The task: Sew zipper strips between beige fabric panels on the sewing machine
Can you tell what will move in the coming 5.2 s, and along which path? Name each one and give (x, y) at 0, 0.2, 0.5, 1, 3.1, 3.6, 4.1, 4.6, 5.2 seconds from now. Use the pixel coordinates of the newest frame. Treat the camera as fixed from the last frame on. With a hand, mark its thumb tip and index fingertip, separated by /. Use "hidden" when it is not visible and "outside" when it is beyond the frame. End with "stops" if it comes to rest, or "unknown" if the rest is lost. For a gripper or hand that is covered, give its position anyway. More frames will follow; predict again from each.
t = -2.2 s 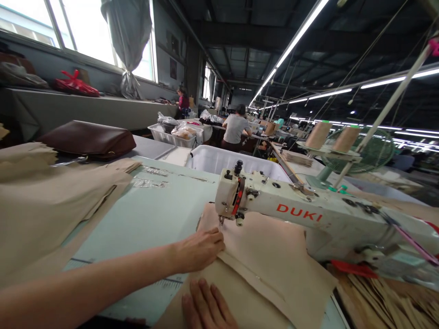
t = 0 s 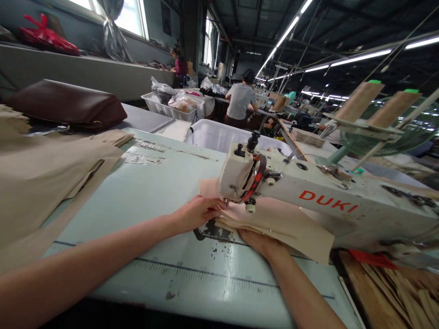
beige fabric panels with zipper: (264, 224) (266, 225) (265, 225) (265, 224) (260, 209) (261, 210) (261, 211) (256, 280) (260, 317)
left hand: (221, 212)/(226, 211) (220, 213)/(224, 214) (220, 215)/(224, 216) (217, 234)/(224, 221) (216, 242)/(231, 217) (215, 238)/(232, 213) (219, 240)/(233, 212) (193, 326)/(208, 293) outside

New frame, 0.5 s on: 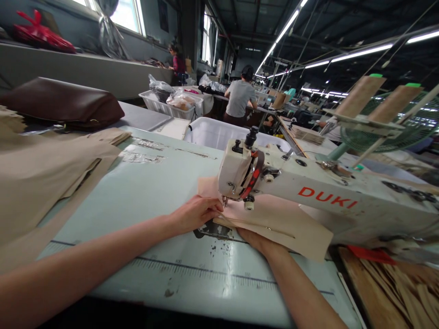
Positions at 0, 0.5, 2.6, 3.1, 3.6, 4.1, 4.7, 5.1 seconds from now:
beige fabric panels with zipper: (264, 222) (263, 221) (259, 206) (260, 207) (260, 208) (254, 277) (258, 314) (265, 311)
left hand: (218, 213)/(222, 214) (215, 232)/(223, 219) (214, 240)/(229, 215) (214, 236)/(230, 211) (217, 237)/(231, 210) (192, 323)/(206, 291) outside (224, 315)/(228, 314)

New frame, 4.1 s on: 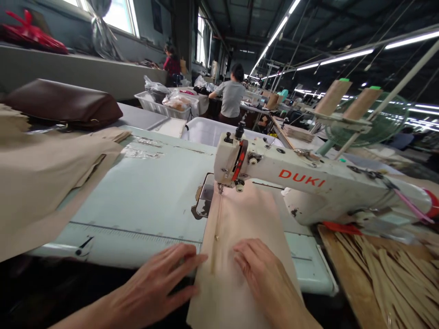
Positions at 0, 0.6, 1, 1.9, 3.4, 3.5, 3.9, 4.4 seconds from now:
beige fabric panels with zipper: (244, 245) (246, 270) (250, 263) (247, 265) (247, 230) (247, 228) (245, 224) (246, 217)
left hand: (192, 279)/(204, 255) (195, 288)/(223, 283) (218, 269)/(222, 271) (203, 277)/(215, 286) (211, 248)/(225, 216) (210, 246)/(225, 215) (209, 234)/(224, 210) (210, 219)/(224, 206)
right hand: (237, 259)/(228, 258) (232, 246)/(224, 238) (218, 310)/(217, 259) (218, 293)/(206, 285) unknown

